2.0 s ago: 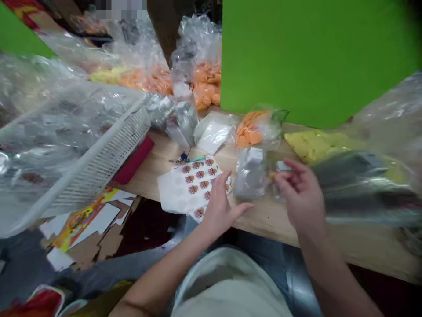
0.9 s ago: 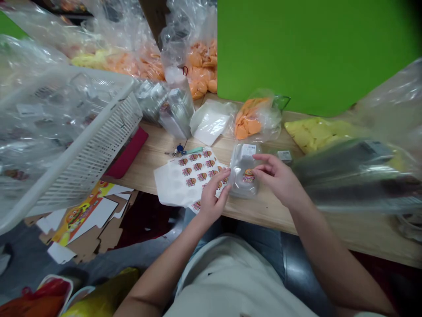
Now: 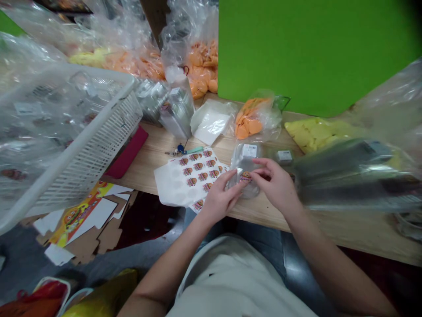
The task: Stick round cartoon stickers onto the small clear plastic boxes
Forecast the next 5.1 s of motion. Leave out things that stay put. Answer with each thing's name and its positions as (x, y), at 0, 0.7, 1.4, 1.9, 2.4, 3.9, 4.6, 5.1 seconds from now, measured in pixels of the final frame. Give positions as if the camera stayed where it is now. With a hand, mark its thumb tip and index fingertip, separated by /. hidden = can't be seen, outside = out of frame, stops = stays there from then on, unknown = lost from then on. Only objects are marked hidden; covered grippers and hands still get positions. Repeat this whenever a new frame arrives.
white cartoon sticker sheet: (186, 179) (186, 179) (190, 178) (176, 195) (181, 193) (188, 175) stops
small clear plastic box: (247, 171) (252, 162) (287, 170) (285, 171) (285, 171) (285, 171) (285, 171) hidden
round cartoon sticker: (246, 177) (258, 169) (291, 180) (281, 181) (281, 181) hidden hidden hidden
round cartoon sticker: hidden hidden hidden hidden hidden (261, 166) (250, 167) (249, 168)
left hand: (237, 195)/(247, 183) (230, 170)/(229, 166) (205, 191)/(205, 183) (168, 210)/(168, 206) (177, 211)/(183, 205) (254, 182)/(246, 159) (251, 182)/(242, 155) (250, 182)/(253, 170)
right hand: (251, 174)/(251, 162) (255, 181)/(260, 154) (296, 188)/(288, 175) (184, 214)/(177, 197) (184, 204)/(180, 203) (269, 161)/(271, 148) (255, 160)/(259, 151) (264, 163)/(276, 144)

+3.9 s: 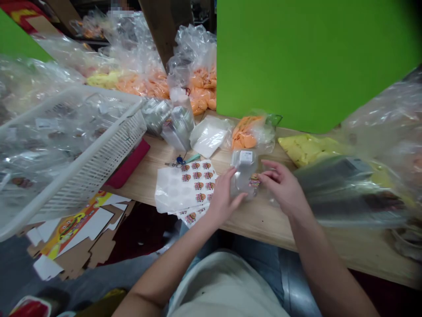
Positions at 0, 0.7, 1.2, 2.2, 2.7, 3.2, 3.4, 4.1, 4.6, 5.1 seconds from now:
white cartoon sticker sheet: (185, 187) (185, 187) (185, 187) (185, 187) (185, 187) (185, 187) (183, 190) (184, 230) (190, 220) (182, 196)
small clear plastic box: (245, 173) (244, 175) (245, 174) (280, 183) stops
round cartoon sticker: (255, 180) (245, 181) (244, 182) (283, 193) stops
left hand: (246, 196)/(238, 173) (244, 195)/(236, 169) (243, 195)/(246, 184) unknown
right hand: (259, 175)/(262, 163) (248, 175)/(251, 165) (256, 177)/(266, 160) (284, 202)/(280, 189) (285, 204)/(279, 188) (192, 208)/(190, 197) (197, 208)/(194, 203) (191, 228)/(189, 215) (201, 215)/(197, 214) (203, 185)/(199, 188)

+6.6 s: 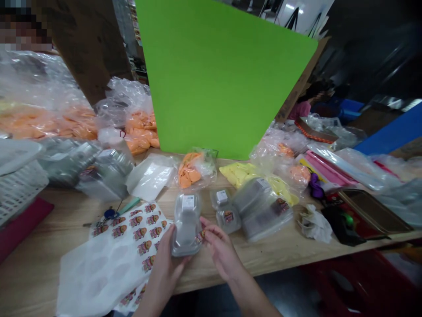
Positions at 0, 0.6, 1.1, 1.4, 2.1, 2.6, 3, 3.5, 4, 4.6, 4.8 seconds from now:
white cartoon sticker sheet: (109, 266) (109, 266) (109, 266) (109, 266) (109, 266) (109, 266) (109, 266) outside outside (114, 280) (119, 268)
small clear plastic box: (187, 225) (185, 228) (187, 224) (188, 224) (190, 222) (228, 211) stops
round cartoon sticker: (201, 235) (192, 230) (188, 233) (188, 235) (191, 232) (232, 220) stops
left hand: (187, 253)/(173, 227) (181, 261)/(170, 232) (181, 261)/(169, 231) (180, 261)/(176, 234) (153, 250)/(155, 240) (180, 250)/(178, 243) outside outside outside (86, 279)/(93, 272) (95, 258)/(99, 247)
right hand: (207, 233)/(205, 233) (193, 227)/(195, 212) (187, 228)/(186, 212) (187, 229)/(182, 214) (185, 253)/(187, 217) (229, 238)/(224, 217) (188, 263)/(177, 244) outside outside (130, 247)/(132, 248) (138, 254)/(137, 247)

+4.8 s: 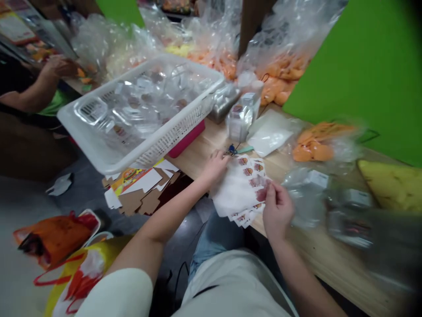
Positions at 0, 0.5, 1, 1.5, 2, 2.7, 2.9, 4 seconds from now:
small clear plastic box: (307, 195) (307, 195) (307, 196) (308, 196) (311, 196) (380, 220) (355, 216) (359, 222)
round cartoon sticker: (262, 195) (292, 229) (318, 210) (312, 206) (313, 207) (384, 233) (362, 230) (365, 234)
left hand: (230, 171)/(232, 166) (300, 238)/(300, 240) (309, 222)/(316, 190) (309, 222)/(314, 196) (306, 222)/(311, 209) (330, 217)/(327, 210) (294, 212)/(297, 207) unknown
right hand: (271, 191)/(267, 185) (302, 231)/(300, 219) (327, 204)/(329, 186) (321, 201)/(326, 186) (321, 213)/(352, 193) (370, 244)/(376, 218) (368, 239)/(360, 217) (239, 203)/(240, 202)

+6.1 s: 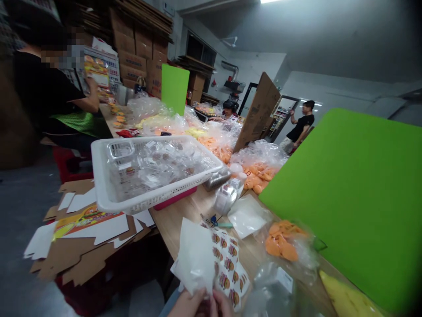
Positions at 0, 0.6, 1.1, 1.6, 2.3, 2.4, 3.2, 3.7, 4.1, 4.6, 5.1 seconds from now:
white cartoon sticker sheet: hidden (200, 244) (210, 264) (204, 261) (211, 255) stops
small clear plastic box: (272, 291) (272, 291) (272, 291) (272, 291) (272, 291) (272, 291) (278, 302) (277, 301) (279, 300) outside outside
round cartoon sticker: hidden hidden hidden hidden (221, 291) (220, 294) (280, 313) (276, 314) (277, 313) outside outside

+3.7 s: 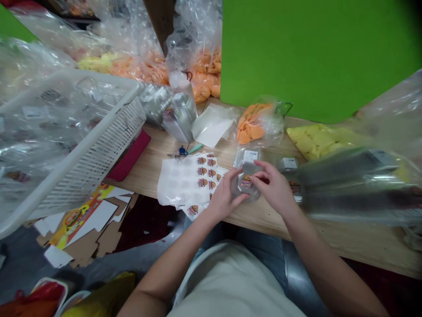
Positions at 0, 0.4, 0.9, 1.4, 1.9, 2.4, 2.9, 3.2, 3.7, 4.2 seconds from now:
white cartoon sticker sheet: (187, 181) (187, 181) (187, 181) (187, 181) (181, 201) (178, 200) (162, 198) (158, 195) (184, 181) (190, 180)
small clear plastic box: (247, 173) (248, 172) (254, 178) (288, 180) stops
round cartoon sticker: (247, 181) (246, 181) (260, 193) (293, 189) stops
round cartoon sticker: hidden hidden hidden hidden hidden (199, 209) (202, 191) (220, 199) (249, 198) (258, 185)
left hand: (249, 196)/(242, 173) (246, 196)/(250, 188) (253, 196)/(251, 193) (194, 207)/(194, 205) (181, 220)/(184, 219) (189, 214)/(192, 207) (181, 199)/(204, 210) (182, 204)/(187, 204) (214, 191)/(216, 177) (249, 196)/(242, 173)
right hand: (251, 177)/(253, 163) (253, 183)/(263, 160) (261, 213)/(269, 181) (292, 199)/(289, 183) (200, 227)/(191, 222) (197, 212)/(197, 210) (212, 197)/(208, 190) (227, 207)/(225, 195) (255, 198)/(260, 185) (263, 183)/(264, 171)

